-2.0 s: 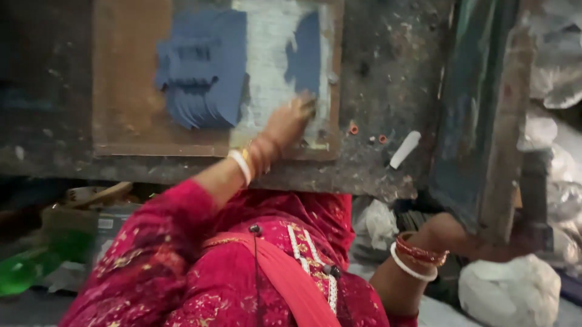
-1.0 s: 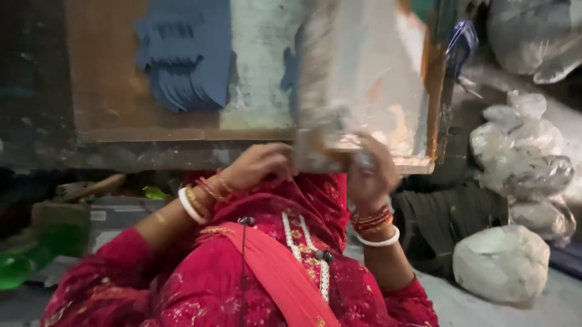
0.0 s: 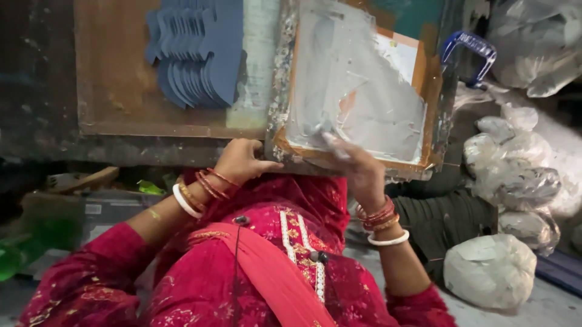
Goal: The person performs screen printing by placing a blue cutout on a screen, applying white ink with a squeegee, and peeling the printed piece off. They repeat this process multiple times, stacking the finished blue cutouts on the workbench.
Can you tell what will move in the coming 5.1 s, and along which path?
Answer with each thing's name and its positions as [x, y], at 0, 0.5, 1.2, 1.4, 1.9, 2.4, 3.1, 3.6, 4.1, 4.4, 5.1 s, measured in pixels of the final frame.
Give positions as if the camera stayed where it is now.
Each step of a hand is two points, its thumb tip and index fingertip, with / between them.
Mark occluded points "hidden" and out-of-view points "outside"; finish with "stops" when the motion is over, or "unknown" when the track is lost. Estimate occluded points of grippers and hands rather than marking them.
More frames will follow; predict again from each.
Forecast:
wooden screen printing frame: [366, 59] [480, 70] [496, 63] [491, 71] [489, 83] [492, 93] [440, 76] [370, 59] [364, 57] [400, 53] [502, 62]
small flat squeegee: [333, 145] [523, 165] [533, 185] [535, 181] [547, 185] [543, 178] [452, 157] [325, 30] [323, 146] [413, 167] [547, 176]
blue cutout: [308, 71] [310, 73] outside outside hidden hidden hidden hidden hidden hidden hidden
blue cutout: hidden hidden [225, 30] [228, 32] [225, 29] [307, 9] [314, 70] [314, 70] [314, 70] [314, 70] hidden
left hand: [282, 167]/[267, 160] [296, 65]/[286, 56] [240, 102]/[233, 83] [226, 100]/[225, 92] [215, 87]/[208, 86] [308, 70]/[314, 60] [308, 164]/[315, 151] [277, 162]/[257, 153] [276, 161]/[254, 153] [323, 184]/[337, 158] [247, 8]/outside
right hand: [336, 165]/[328, 148] [486, 199]/[518, 192] [505, 206]/[519, 202] [502, 209]/[528, 197] [504, 217]/[541, 199] [494, 218]/[540, 207] [432, 182]/[461, 169] [329, 47]/[318, 32] [334, 158]/[320, 145] [407, 164]/[408, 151] [515, 206]/[543, 196]

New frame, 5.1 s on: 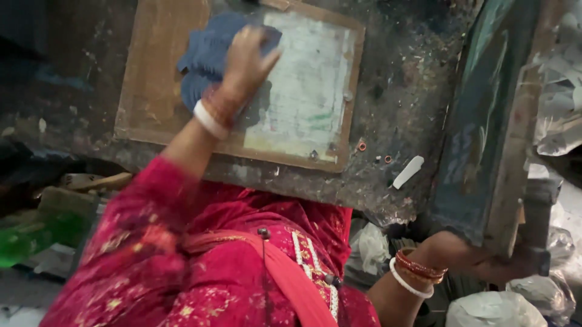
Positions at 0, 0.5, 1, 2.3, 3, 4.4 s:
wooden screen printing frame: [496, 118] [490, 124] [489, 144] [393, 108] [374, 106] [413, 115]
small flat squeegee: [538, 223] [534, 221] [539, 232] [353, 170] [351, 162] [428, 198]
blue cutout: hidden [293, 88] [338, 89] [335, 106] stops
left hand: [279, 51]/[266, 40] [287, 143]/[291, 133] [317, 145]/[326, 141] [302, 183]/[308, 181] [289, 190]/[280, 176] [328, 192]/[333, 172]
right hand: [509, 249]/[535, 242] [503, 244]/[531, 239] [506, 254]/[532, 245] [359, 180]/[364, 173] [361, 163]/[357, 151] [418, 198]/[424, 192]

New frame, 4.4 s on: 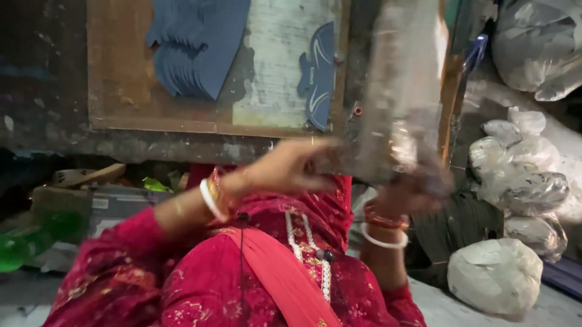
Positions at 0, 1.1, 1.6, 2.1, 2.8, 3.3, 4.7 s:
wooden screen printing frame: [409, 73] [507, 62] [498, 67] [497, 75] [511, 37] [386, 69] [385, 67]
small flat squeegee: [429, 163] [553, 165] [541, 169] [552, 163] [535, 159] [383, 138] [377, 159]
blue cutout: [318, 75] outside outside stops
blue cutout: hidden hidden [234, 34] [295, 48] [322, 56] hidden hidden
left hand: [321, 168]/[325, 146] outside [222, 106]/[218, 75] [298, 112]/[303, 100] [315, 121]/[326, 114] [296, 157]/[288, 151] [306, 178]/[301, 171]
right hand: [418, 164]/[424, 157] [539, 187]/[539, 182] [529, 189]/[538, 187] [528, 199]/[553, 197] [528, 182]/[508, 191] [386, 144]/[386, 132] [371, 161]/[373, 146]

